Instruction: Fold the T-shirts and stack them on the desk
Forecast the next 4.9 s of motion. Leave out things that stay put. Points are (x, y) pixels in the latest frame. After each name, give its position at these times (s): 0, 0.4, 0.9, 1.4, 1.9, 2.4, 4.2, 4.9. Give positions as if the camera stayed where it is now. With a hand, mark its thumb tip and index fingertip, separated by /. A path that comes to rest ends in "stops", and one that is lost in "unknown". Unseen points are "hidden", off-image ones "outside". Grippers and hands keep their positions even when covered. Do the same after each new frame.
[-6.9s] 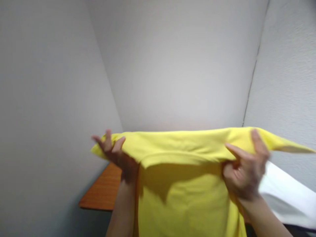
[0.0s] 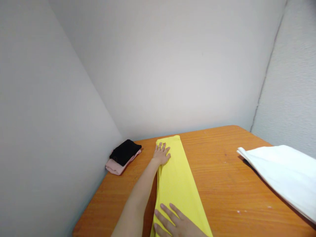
yellow T-shirt: (176, 183) (176, 183) (178, 213) (178, 226) (183, 186) outside (297, 189) (297, 189)
black printed T-shirt: (125, 151) (125, 151) (125, 151) (125, 151) (125, 151) (125, 151) (173, 184) (168, 211)
left hand: (170, 154)/(170, 147) (160, 164)/(162, 155) outside (153, 218)/(159, 215) (166, 164)/(164, 167) (234, 134)/(217, 131) (149, 201)/(161, 191) (166, 209)/(166, 201)
right hand: outside/(154, 226) outside outside (224, 230)/(214, 229) (198, 191)/(203, 186) outside unknown

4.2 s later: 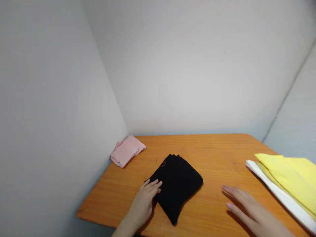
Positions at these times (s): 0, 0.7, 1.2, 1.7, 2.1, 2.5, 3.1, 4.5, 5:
black printed T-shirt: (177, 184) (170, 210) (185, 220) outside (194, 191) (195, 189) (194, 195) (183, 200) (186, 199)
left hand: (152, 196)/(165, 189) (169, 207)/(169, 199) unknown

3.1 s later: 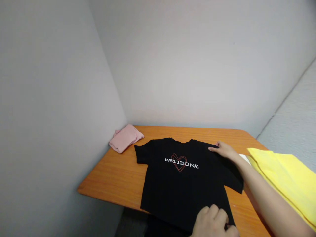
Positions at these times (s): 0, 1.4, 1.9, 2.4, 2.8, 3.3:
black printed T-shirt: (185, 181) (174, 184) (177, 184) (176, 174) (179, 179) (179, 182)
left hand: (229, 228)/(228, 227) (155, 207)/(158, 203) (151, 149)/(148, 146) (152, 144)/(149, 145) (173, 149)/(175, 148) (176, 162)/(179, 153)
right hand: (210, 148)/(215, 148) (160, 138)/(162, 142) (161, 161)/(166, 150) (151, 185)/(160, 164) (155, 216)/(152, 193) (167, 235)/(156, 204)

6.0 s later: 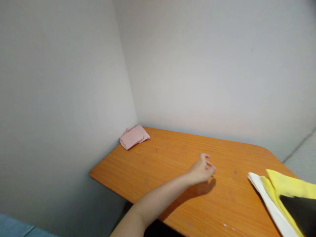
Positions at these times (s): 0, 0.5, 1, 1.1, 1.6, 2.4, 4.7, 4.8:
pink T-shirt: (134, 137) (135, 136) (166, 172) (172, 174) (179, 182) (171, 195) (179, 180) (176, 174)
left hand: (215, 171)/(210, 160) (137, 145)/(137, 144) (173, 217)/(180, 214) (158, 197)/(162, 191) (150, 171)/(156, 170) (142, 184)/(143, 190) (137, 131)/(134, 120) (145, 137)/(146, 128)

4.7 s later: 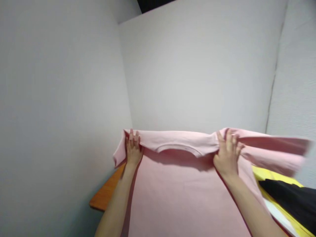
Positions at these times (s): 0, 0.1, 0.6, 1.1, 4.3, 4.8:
pink T-shirt: (185, 191) (180, 190) (183, 192) (183, 192) (165, 197) hidden
left hand: (145, 144)/(142, 135) (150, 151)/(149, 144) (149, 162)/(145, 159) (150, 156)/(146, 153) unknown
right hand: (210, 148)/(214, 136) (204, 158)/(204, 147) (209, 166)/(212, 164) (209, 160)/(218, 159) (141, 142)/(144, 144) (168, 161)/(172, 156)

